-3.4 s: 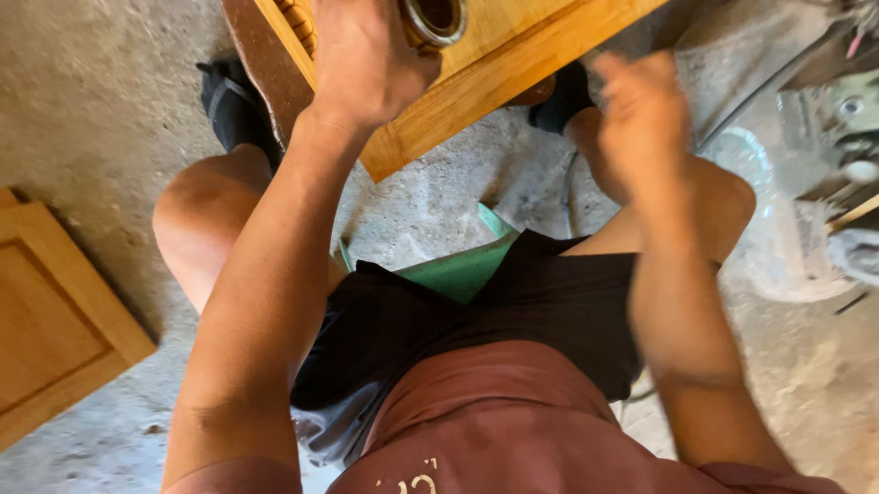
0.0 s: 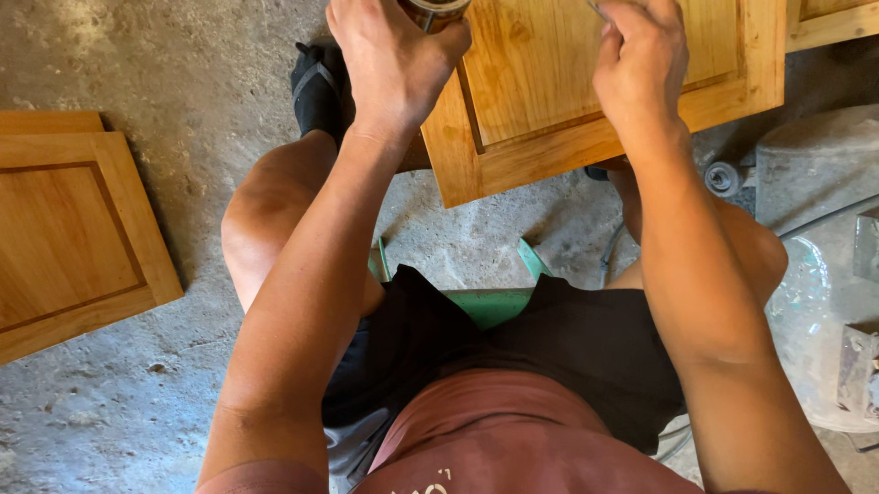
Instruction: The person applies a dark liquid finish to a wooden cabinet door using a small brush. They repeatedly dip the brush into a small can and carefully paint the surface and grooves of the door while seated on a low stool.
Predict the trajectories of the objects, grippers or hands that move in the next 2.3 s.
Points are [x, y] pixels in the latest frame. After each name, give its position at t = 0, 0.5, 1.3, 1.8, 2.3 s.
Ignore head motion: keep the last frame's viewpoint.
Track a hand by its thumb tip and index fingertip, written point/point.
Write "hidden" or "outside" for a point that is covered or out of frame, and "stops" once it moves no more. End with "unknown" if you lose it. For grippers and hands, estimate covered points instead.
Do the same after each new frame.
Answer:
right hand: [618, 33]/[602, 9] [607, 29]/[586, 1] [584, 30]/[564, 9] [573, 14]/[553, 0] [572, 11]/outside

